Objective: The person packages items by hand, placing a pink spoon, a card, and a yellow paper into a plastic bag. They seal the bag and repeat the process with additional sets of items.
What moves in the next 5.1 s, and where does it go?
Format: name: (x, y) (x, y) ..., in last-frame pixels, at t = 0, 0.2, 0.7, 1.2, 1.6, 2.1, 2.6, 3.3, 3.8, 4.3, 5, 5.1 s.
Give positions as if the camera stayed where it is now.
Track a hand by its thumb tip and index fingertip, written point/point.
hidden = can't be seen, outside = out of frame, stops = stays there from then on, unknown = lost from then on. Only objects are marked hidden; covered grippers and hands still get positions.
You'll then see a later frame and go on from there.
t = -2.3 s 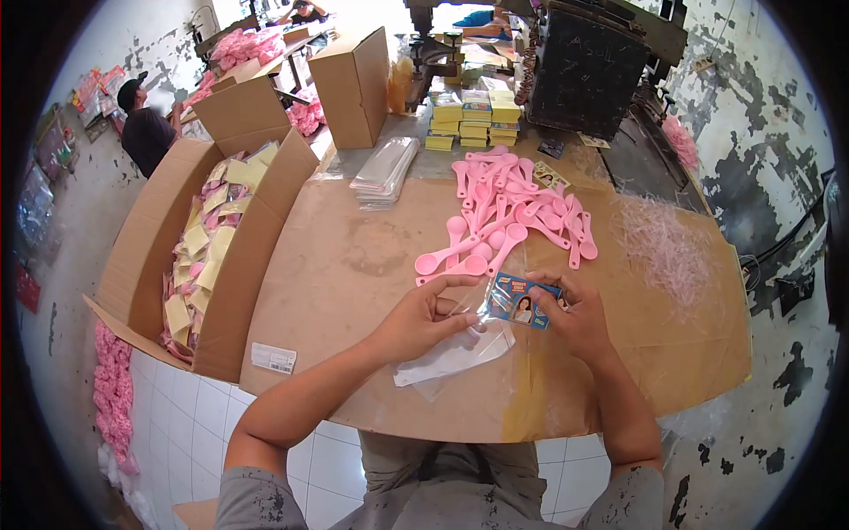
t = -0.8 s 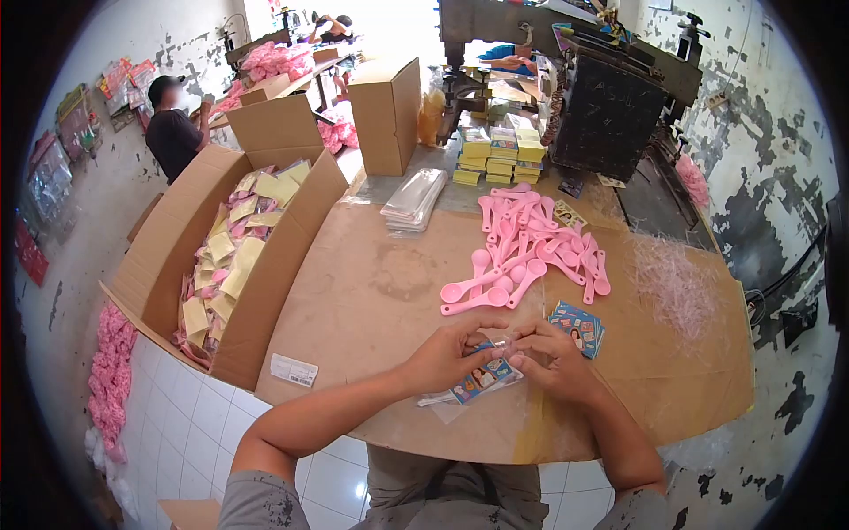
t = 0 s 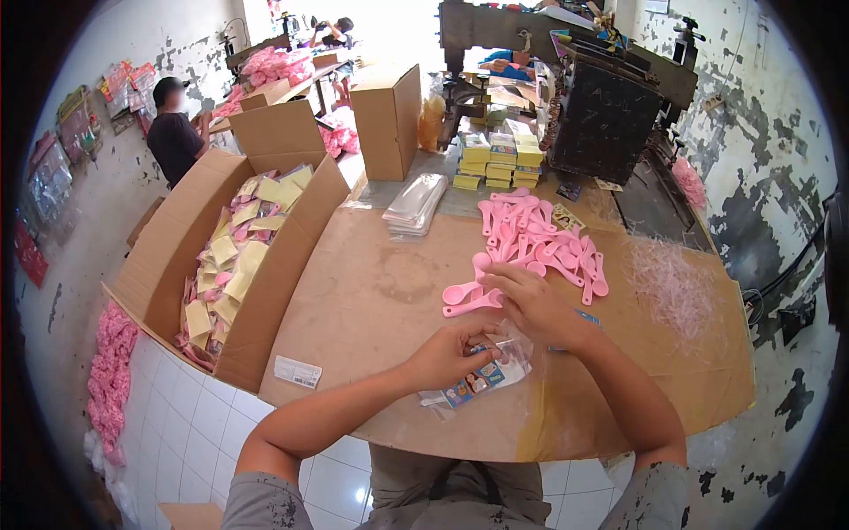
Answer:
blue printed card with yellow back: (474, 383) (473, 388) (469, 391) (470, 370) (473, 379) (472, 388) (458, 403) (455, 398) (448, 408) (445, 409) (470, 398) (474, 397)
clear plastic bag: (483, 375) (482, 380) (481, 381) (466, 370) (473, 377) (481, 381) (472, 390) (475, 384) (480, 396) (478, 397) (526, 376) (527, 369)
pink plastic spoon: (467, 289) (465, 291) (472, 294) (541, 316) (536, 338) (525, 354) (492, 379) (491, 369) (484, 387) (482, 389) (537, 381) (528, 368)
left hand: (498, 351)/(508, 330) (498, 362)/(507, 347) (500, 363)/(512, 351) (490, 337)/(495, 315) (495, 350)/(505, 333) (499, 360)/(507, 348) (506, 372)/(515, 367) (500, 356)/(514, 355) (503, 378)/(520, 369) (505, 377)/(520, 373) (502, 400)/(541, 344) (517, 411)/(543, 349)
right hand: (503, 302)/(486, 281) (486, 298)/(469, 281) (488, 292)/(475, 281) (553, 323)/(547, 312) (546, 342)/(538, 332) (533, 355)/(524, 341) (533, 355)/(488, 331) (536, 363)/(518, 339) (528, 368)/(519, 358) (527, 372)/(518, 367) (552, 369)/(552, 356) (551, 362)/(552, 350)

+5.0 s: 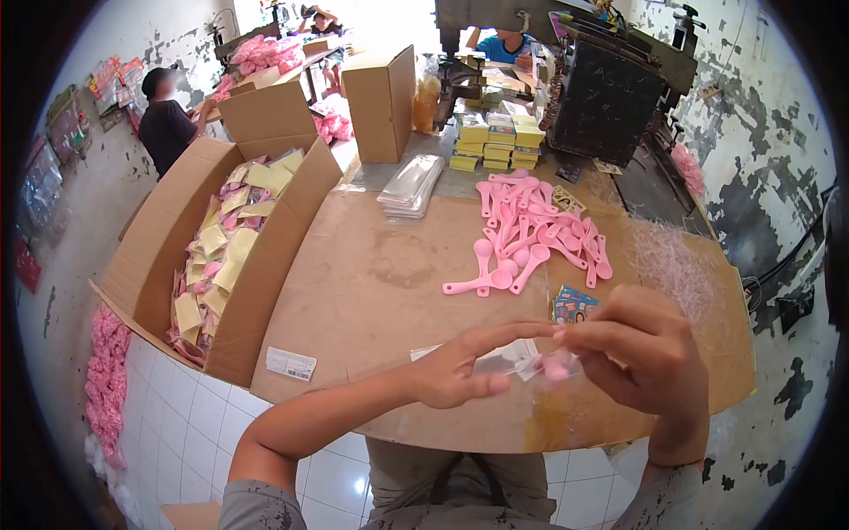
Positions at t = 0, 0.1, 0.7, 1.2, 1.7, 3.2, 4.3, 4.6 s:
blue printed card with yellow back: (477, 388) (481, 386) (506, 374) (483, 374) (492, 370) (510, 349) stops
clear plastic bag: (541, 363) (544, 355) (511, 358) (494, 361) (499, 356) (512, 342) stops
pink plastic spoon: (554, 368) (546, 354) (513, 339) (512, 341) (511, 342) (506, 321) stops
left hand: (517, 389)/(554, 328) (532, 401)/(556, 333) (519, 320)/(535, 302) (501, 330)/(508, 290) (513, 328)/(526, 303) (501, 311)/(511, 302) (502, 319)/(513, 306) (503, 315)/(515, 300)
right hand: (571, 354)/(572, 340) (569, 347)/(571, 333) (556, 294)/(558, 281) (516, 299)/(515, 287) (667, 268)/(661, 269) (536, 316)/(529, 304) (539, 314)/(531, 306) (536, 315)/(530, 296)

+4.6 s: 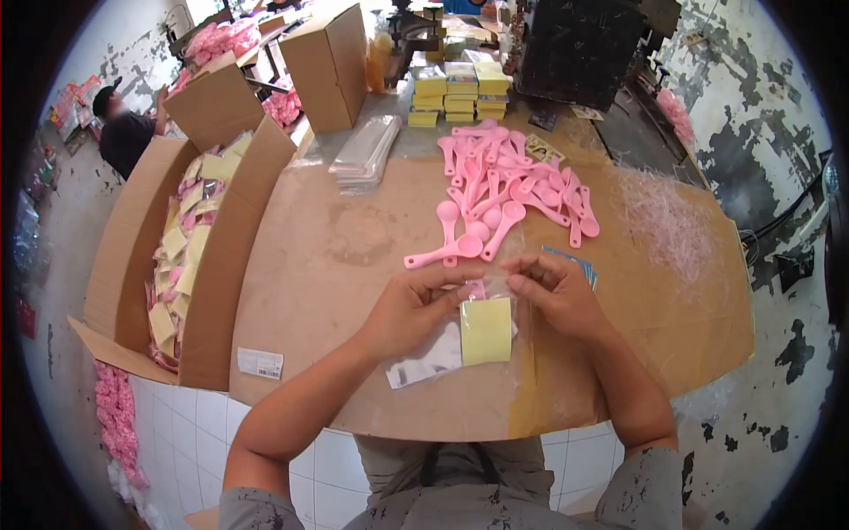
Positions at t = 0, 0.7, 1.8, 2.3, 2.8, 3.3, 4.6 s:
blue printed card with yellow back: (570, 265) hidden (537, 293) (504, 312) (522, 268) (499, 304) (460, 331)
clear plastic bag: hidden (428, 366) (452, 339) (434, 319) (449, 331) (454, 335) (455, 335)
pink plastic spoon: (588, 213) (588, 213) (588, 213) (588, 213) (588, 213) (588, 213) (516, 254)
left hand: (469, 292)/(484, 272) (476, 312)/(485, 292) (463, 309)/(462, 295) (438, 262)/(439, 249) (462, 290)/(457, 257) (475, 322)/(481, 284) (471, 305)/(482, 277)
right hand: (510, 289)/(502, 266) (517, 289)/(509, 265) (555, 299)/(551, 281) (523, 311)/(518, 297) (537, 273)/(533, 244) (511, 295)/(515, 271) (519, 252)/(525, 202)

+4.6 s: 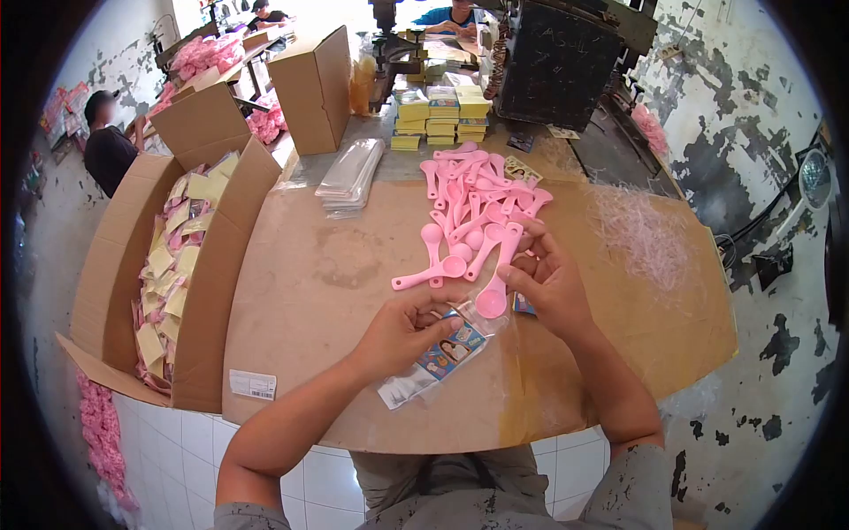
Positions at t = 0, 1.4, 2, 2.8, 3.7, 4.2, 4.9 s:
blue printed card with yellow back: (450, 347) (464, 360) (449, 369) (445, 357) (464, 347) stops
clear plastic bag: (444, 351) (462, 340) (450, 351) (448, 348) (463, 336) stops
pink plastic spoon: (500, 274) (467, 326) (454, 338) (460, 320) (461, 310) stops
left hand: (459, 323)/(468, 296) (462, 344)/(470, 302) (457, 342)/(455, 284) (446, 316)/(456, 308) (451, 311)/(460, 293) (457, 316)/(466, 300) (451, 311)/(458, 297)
right hand: (502, 272)/(507, 225) (492, 322)/(494, 314) (472, 297)/(466, 282) (654, 233)/(647, 223) (481, 317)/(472, 296) (486, 315)/(479, 304) (487, 308)/(479, 298)

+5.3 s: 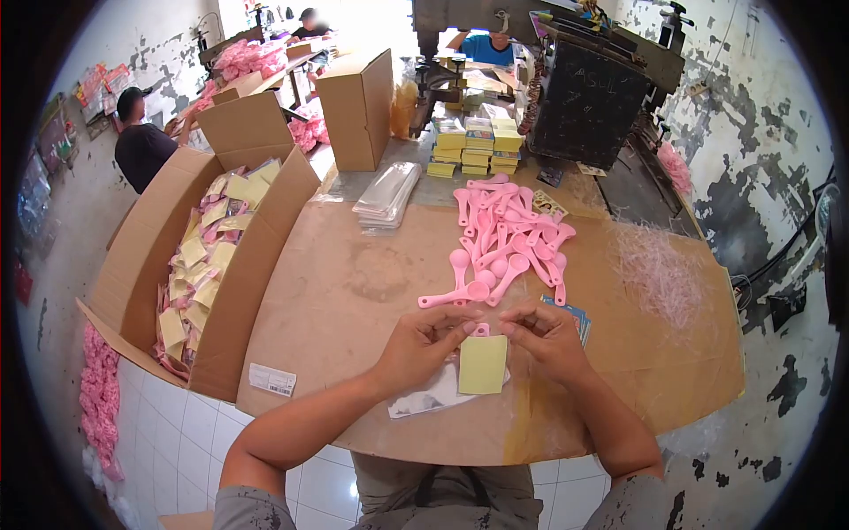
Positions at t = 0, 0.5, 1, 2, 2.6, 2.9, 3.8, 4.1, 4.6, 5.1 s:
blue printed card with yellow back: (482, 364) (482, 360) (484, 362) (488, 347) hidden hidden hidden hidden hidden hidden
pink plastic spoon: (483, 331) (484, 327) (485, 327) (483, 308) hidden hidden hidden hidden hidden hidden
blue printed card with yellow back: (569, 317) (569, 317) (569, 317) hidden (558, 324) (552, 310) (526, 318) (499, 351) (469, 365) (461, 367)
clear plastic bag: hidden hidden hidden (445, 392) (445, 392) (452, 379) (462, 372) (464, 374) (459, 372) (451, 376)
left hand: (470, 330)/(478, 318) (463, 328)/(478, 317) (463, 320)/(479, 319) (473, 346)/(481, 328) (468, 364)/(464, 342) (468, 358)/(463, 349) (470, 336)/(472, 308) (476, 353)/(484, 321) (475, 347)/(483, 322) (473, 337)/(481, 320)
right hand: (506, 331)/(500, 317) (509, 327)/(501, 319) (518, 328)/(504, 323) (513, 334)/(503, 313) (568, 323)/(567, 305) (569, 317)/(570, 304) (540, 318)/(539, 297) (515, 343)/(510, 315) (499, 362)/(497, 344) (571, 263)/(559, 241)

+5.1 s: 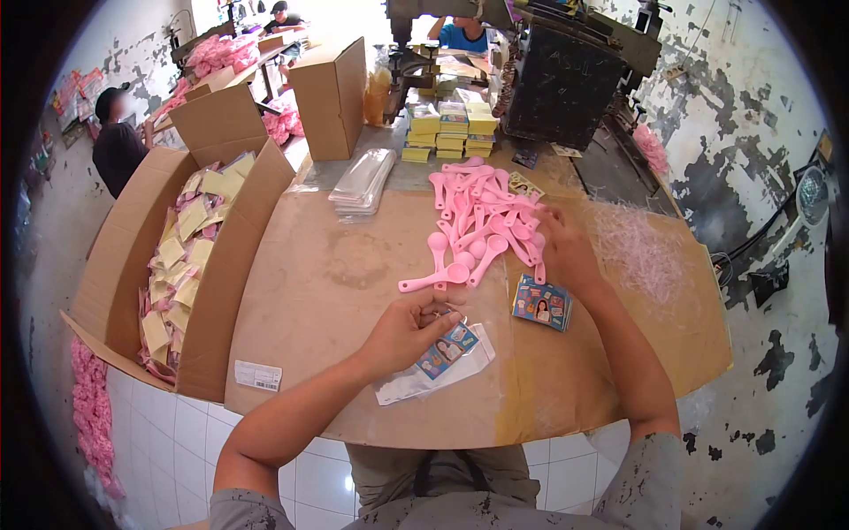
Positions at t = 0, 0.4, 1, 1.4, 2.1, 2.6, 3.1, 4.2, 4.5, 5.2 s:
blue printed card with yellow back: (446, 350) (444, 343) (449, 359) (448, 356) (445, 363) (463, 377) hidden (465, 360) (467, 352) (469, 342)
clear plastic bag: (438, 355) (429, 358) (440, 360) (434, 358) (435, 363) (435, 381) (456, 381) (458, 373) (472, 355) (485, 334)
pink plastic spoon: hidden hidden (491, 291) (502, 285) (482, 300) (455, 368) (471, 330) hidden hidden hidden
left hand: (456, 318)/(463, 301) (451, 308)/(457, 294) (462, 326)/(467, 313) (462, 326)/(469, 311) (461, 325)/(471, 314) (458, 328)/(473, 309) (468, 345)/(481, 308) (458, 327)/(471, 303) (457, 313)/(470, 303) (456, 318)/(464, 303)
right hand: (550, 242)/(537, 220) (532, 235)/(535, 222) (503, 277)/(508, 243) (519, 270)/(527, 239) (496, 289)/(500, 261) (492, 333)/(480, 327) (494, 323)/(488, 308) (653, 255)/(653, 238) (634, 255)/(636, 224) (493, 313)/(485, 306)

